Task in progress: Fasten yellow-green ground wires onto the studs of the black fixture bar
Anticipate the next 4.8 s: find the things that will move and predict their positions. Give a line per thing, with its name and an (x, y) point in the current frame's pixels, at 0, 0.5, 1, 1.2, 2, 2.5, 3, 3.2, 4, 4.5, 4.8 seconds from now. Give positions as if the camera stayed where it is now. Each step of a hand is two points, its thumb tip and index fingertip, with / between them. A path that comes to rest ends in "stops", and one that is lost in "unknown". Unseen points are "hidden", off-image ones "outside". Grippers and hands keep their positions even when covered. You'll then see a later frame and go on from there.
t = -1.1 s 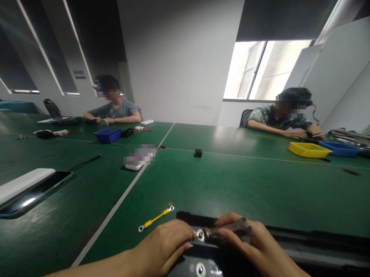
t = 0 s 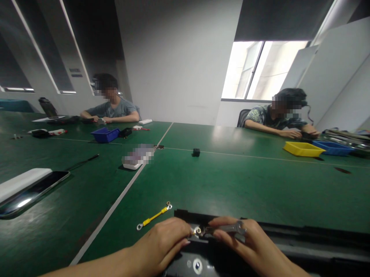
small silver wrench: (224, 229) (228, 236) (229, 244) (230, 246) (231, 246) (231, 248) (231, 246) (232, 248) (230, 236) (224, 228) (223, 226)
right hand: (216, 233)/(208, 231) (216, 241)/(206, 235) (214, 246)/(204, 238) (214, 249)/(202, 239) (213, 249)/(201, 241) (213, 247)/(201, 236) (213, 249)/(200, 241) (214, 249)/(202, 239) (215, 236)/(208, 237) (216, 227)/(215, 231) (216, 227)/(211, 226)

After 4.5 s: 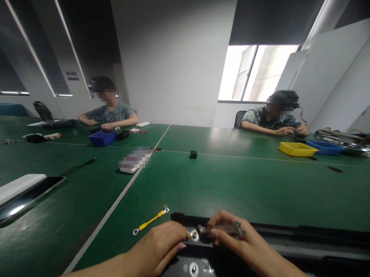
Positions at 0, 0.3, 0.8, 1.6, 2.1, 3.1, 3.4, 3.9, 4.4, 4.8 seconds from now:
small silver wrench: (220, 230) (219, 227) (221, 229) (220, 235) (220, 235) (222, 240) (222, 241) (223, 244) stops
right hand: (211, 229)/(212, 233) (212, 229)/(208, 228) (211, 234)/(205, 230) (211, 238)/(204, 229) (211, 238)/(205, 230) (208, 246)/(201, 236) (208, 246)/(200, 236) (210, 251)/(200, 238) (209, 250)/(198, 239) (211, 250)/(204, 248)

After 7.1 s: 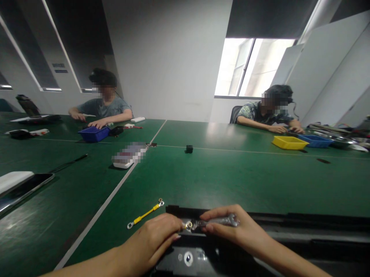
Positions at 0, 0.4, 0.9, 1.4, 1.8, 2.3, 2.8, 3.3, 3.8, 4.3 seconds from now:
small silver wrench: (216, 222) (216, 222) (216, 220) (216, 224) (216, 231) (217, 230) (214, 230) (217, 234) stops
right hand: (206, 225)/(204, 218) (206, 226)/(202, 218) (205, 227)/(199, 217) (205, 231)/(199, 222) (204, 235)/(196, 226) (204, 235)/(197, 228) (204, 235)/(197, 227) (204, 235)/(197, 228) (205, 237)/(197, 232) (204, 239)/(196, 231)

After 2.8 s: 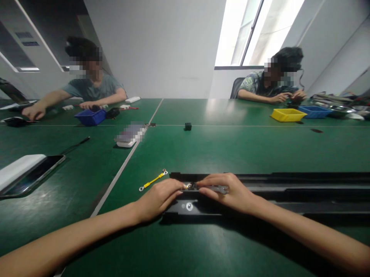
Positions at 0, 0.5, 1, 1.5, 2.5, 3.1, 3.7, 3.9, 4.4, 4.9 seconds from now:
right hand: (202, 191)/(196, 187) (202, 191)/(196, 188) (203, 192)/(196, 190) (202, 194)/(195, 190) (201, 191)/(195, 186) (205, 178)/(204, 185) (205, 181)/(206, 188) stops

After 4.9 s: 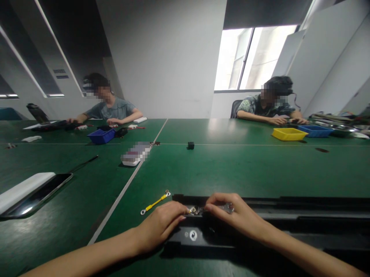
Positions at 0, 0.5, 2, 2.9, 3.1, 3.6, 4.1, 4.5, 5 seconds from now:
small silver wrench: (215, 209) (216, 210) (217, 216) (217, 209) (216, 204) (216, 202) (214, 206) (213, 202) (208, 200)
right hand: (207, 206)/(208, 213) (204, 208)/(201, 211) (205, 219)/(200, 218) (206, 202)/(206, 214) (207, 198)/(204, 204) (206, 199)/(206, 206) (207, 206)/(205, 207) (209, 204)/(206, 199) (210, 201)/(208, 202)

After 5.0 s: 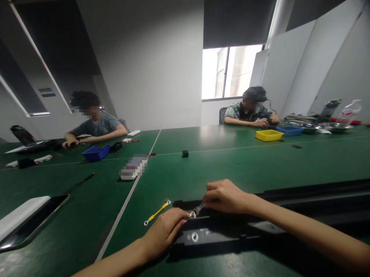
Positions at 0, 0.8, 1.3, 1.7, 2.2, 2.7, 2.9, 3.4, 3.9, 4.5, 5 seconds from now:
right hand: (207, 204)/(205, 205) (207, 205)/(204, 205) (207, 207)/(204, 207) (207, 210)/(205, 209) (207, 211)/(205, 211) (208, 212)/(206, 212) (208, 212)/(205, 211) (208, 212)/(204, 211) (208, 207)/(206, 209) (208, 206)/(203, 206) (208, 206)/(202, 206)

